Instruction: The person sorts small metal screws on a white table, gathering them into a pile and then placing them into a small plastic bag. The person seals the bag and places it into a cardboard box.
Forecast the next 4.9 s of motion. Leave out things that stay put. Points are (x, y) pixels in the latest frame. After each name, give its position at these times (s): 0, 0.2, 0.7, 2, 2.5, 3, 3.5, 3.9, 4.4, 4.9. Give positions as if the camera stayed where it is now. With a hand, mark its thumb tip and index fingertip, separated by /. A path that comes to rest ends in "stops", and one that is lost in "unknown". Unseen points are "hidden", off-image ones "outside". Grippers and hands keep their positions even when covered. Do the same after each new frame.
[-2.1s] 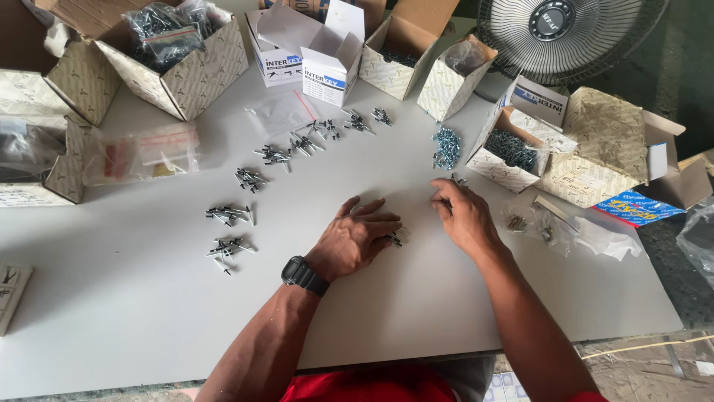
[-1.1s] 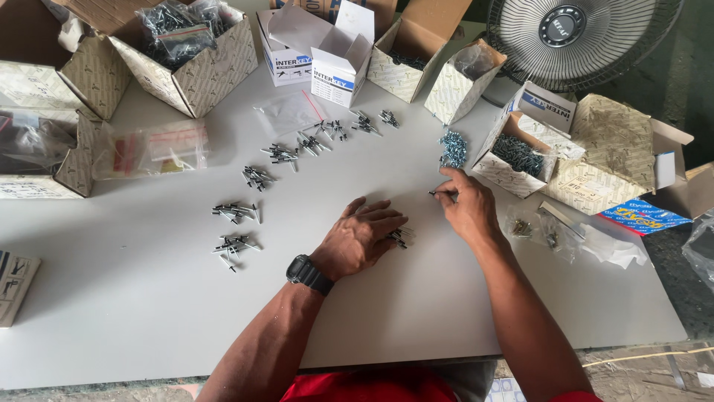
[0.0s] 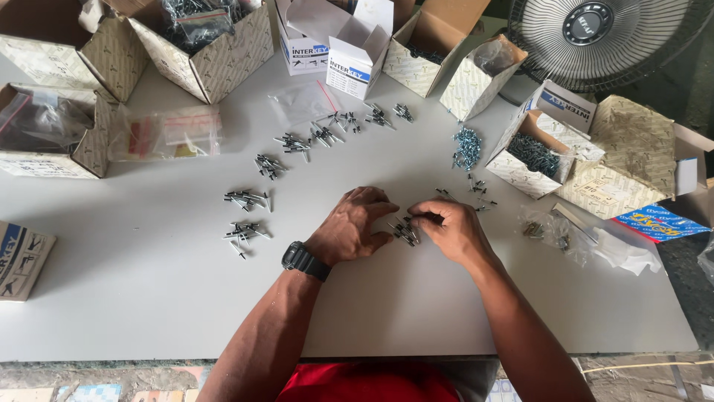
small bunch of screws: (405, 231) (406, 232) (404, 234) (394, 229) (390, 222) (388, 202) (380, 195) (374, 190) (413, 149) (429, 113)
left hand: (390, 239)/(397, 211) (390, 240)/(397, 211) (393, 240)/(395, 215) (393, 237)/(394, 226) (387, 226)/(391, 221) (384, 205)/(386, 203) (377, 193)/(381, 195) (365, 188)/(374, 183) (361, 185)/(367, 169) (369, 186)/(369, 173)
right hand: (414, 220)/(411, 212) (417, 218)/(412, 211) (406, 226)/(411, 210) (399, 242)/(391, 232) (398, 228)/(389, 228) (395, 204)/(390, 205) (385, 195)/(379, 193) (379, 188)/(370, 185) (412, 152)/(411, 150) (432, 117)/(430, 112)

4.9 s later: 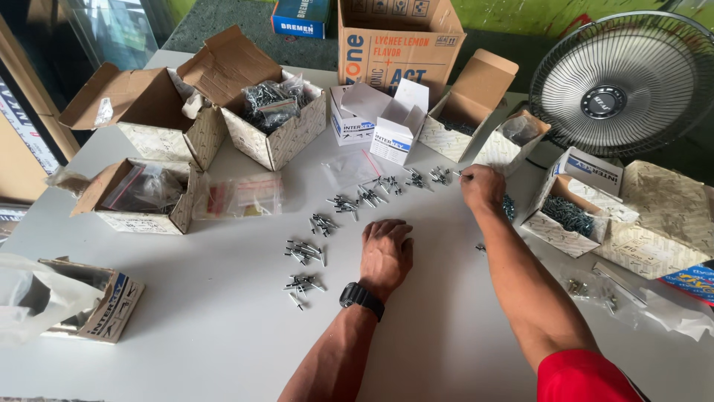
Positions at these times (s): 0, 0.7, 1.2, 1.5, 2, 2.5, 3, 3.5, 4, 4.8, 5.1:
left hand: (411, 240)/(411, 229) (412, 241)/(412, 230) (413, 241)/(411, 229) (414, 241)/(412, 230) (414, 242)/(412, 232) (414, 240)/(411, 232) (408, 249)/(404, 247) (459, 278)/(447, 273) (468, 292)/(444, 287) (485, 320)/(464, 308) (464, 287)/(456, 257)
right hand: (463, 177)/(461, 173) (466, 182)/(463, 172) (452, 201)/(456, 178) (452, 210)/(454, 207) (449, 214)/(448, 204) (437, 218)/(427, 202) (418, 232)/(396, 202) (375, 254)/(370, 217) (365, 272)/(357, 242) (373, 314)/(362, 248) (427, 357)/(421, 317)

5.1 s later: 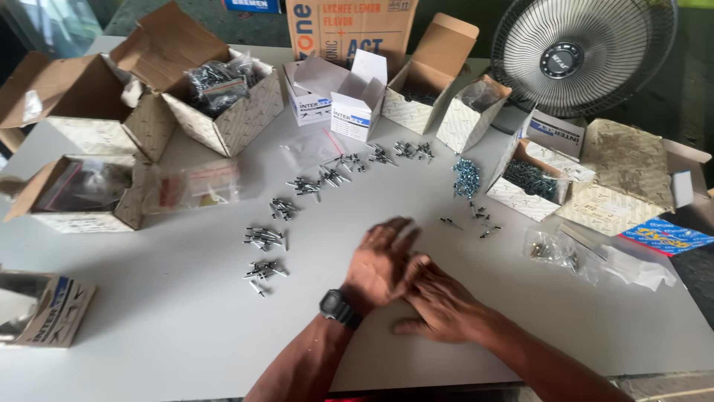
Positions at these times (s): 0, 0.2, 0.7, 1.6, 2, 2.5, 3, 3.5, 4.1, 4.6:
small bunch of screws: hidden hidden hidden hidden hidden (402, 237) (413, 241) (407, 249) stops
left hand: (425, 259)/(419, 229) (396, 237)/(391, 213) (393, 241)/(396, 215) (397, 245)/(413, 229) (400, 242)/(405, 228) (400, 242)/(403, 235) (405, 249)/(409, 244) (405, 251)/(407, 242) (402, 252)/(406, 242) (399, 257)/(407, 242)
right hand: (395, 330)/(390, 290) (437, 320)/(450, 259) (427, 263)/(437, 219) (415, 221)/(445, 185) (417, 220)/(446, 186) (418, 243)/(429, 209) (433, 263)/(437, 223) (483, 241)/(480, 235) (458, 257)/(459, 248) (419, 260)/(423, 233)

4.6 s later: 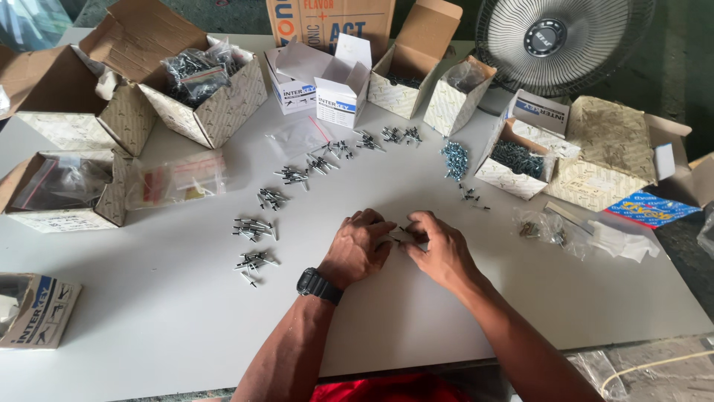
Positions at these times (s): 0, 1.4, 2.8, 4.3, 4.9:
right hand: (408, 245)/(410, 219) (486, 206)/(487, 193) (406, 227)/(405, 224) (446, 212)/(445, 204) (461, 201)/(459, 192)

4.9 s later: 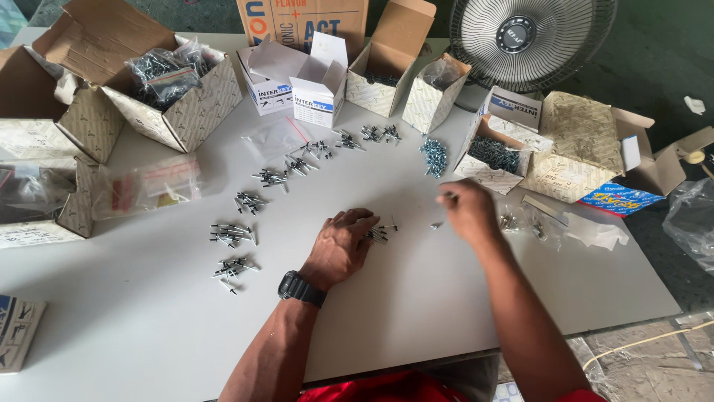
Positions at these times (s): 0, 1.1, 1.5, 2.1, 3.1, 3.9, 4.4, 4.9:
small bunch of screws: (380, 232) (377, 232) (370, 230) (339, 224) (318, 202) (318, 202) hidden hidden
pile of black and silver screws: (271, 178) (271, 178) (271, 178) (271, 178) (271, 177) (297, 165) (313, 153) (318, 152)
left hand: (370, 242)/(379, 221) (364, 239)/(364, 221) (362, 236)/(363, 233) (326, 223)/(328, 229) (283, 264)/(200, 250) (315, 205)/(253, 166) (337, 198)/(284, 156) (348, 199)/(311, 143)
right hand: (442, 197)/(440, 188) (387, 247)/(386, 217) (370, 242)/(366, 224) (336, 235)/(333, 219) (349, 187)/(390, 139) (349, 183)/(394, 134) (342, 165)/(372, 121) (338, 173)/(336, 131)

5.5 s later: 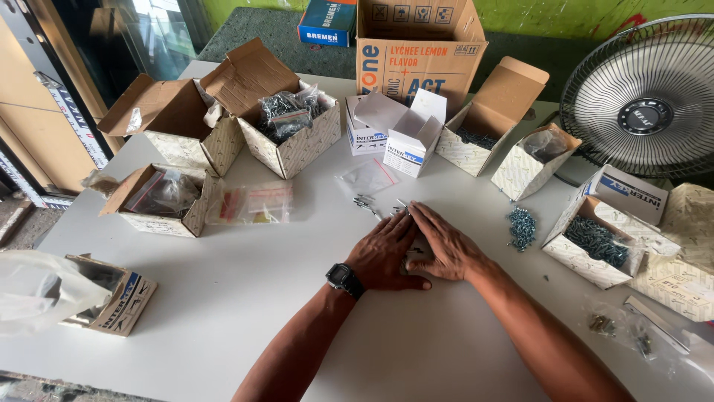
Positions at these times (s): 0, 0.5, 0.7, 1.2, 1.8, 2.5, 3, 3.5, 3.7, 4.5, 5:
small clear zip bag: (367, 178) (367, 178) (367, 178) (387, 187) (387, 205) (391, 208) (384, 213) (401, 214) (397, 212) (383, 209) (386, 207)
pile of black and silver screws: (415, 245) (414, 263) (403, 258) (392, 256) (398, 263) (389, 261) (388, 260) (380, 279) (378, 276) (387, 261) (387, 261)
left hand: (428, 289)/(422, 219) (425, 311)/(416, 235) (414, 244)/(381, 195) (412, 241)/(394, 206) (400, 257)/(388, 222) (373, 227)/(375, 227) (364, 216)/(370, 217) (365, 214)/(377, 219) (367, 215)/(375, 218) (360, 206)/(360, 210) (363, 213)/(356, 197)
right hand: (403, 270)/(408, 207) (402, 289)/(418, 222) (393, 292)/(418, 218) (388, 272)/(396, 205) (391, 311)/(395, 228) (384, 302)/(395, 231) (378, 305)/(389, 230) (368, 302)/(370, 237) (368, 298)/(371, 233) (392, 257)/(408, 204) (398, 215)/(399, 204)

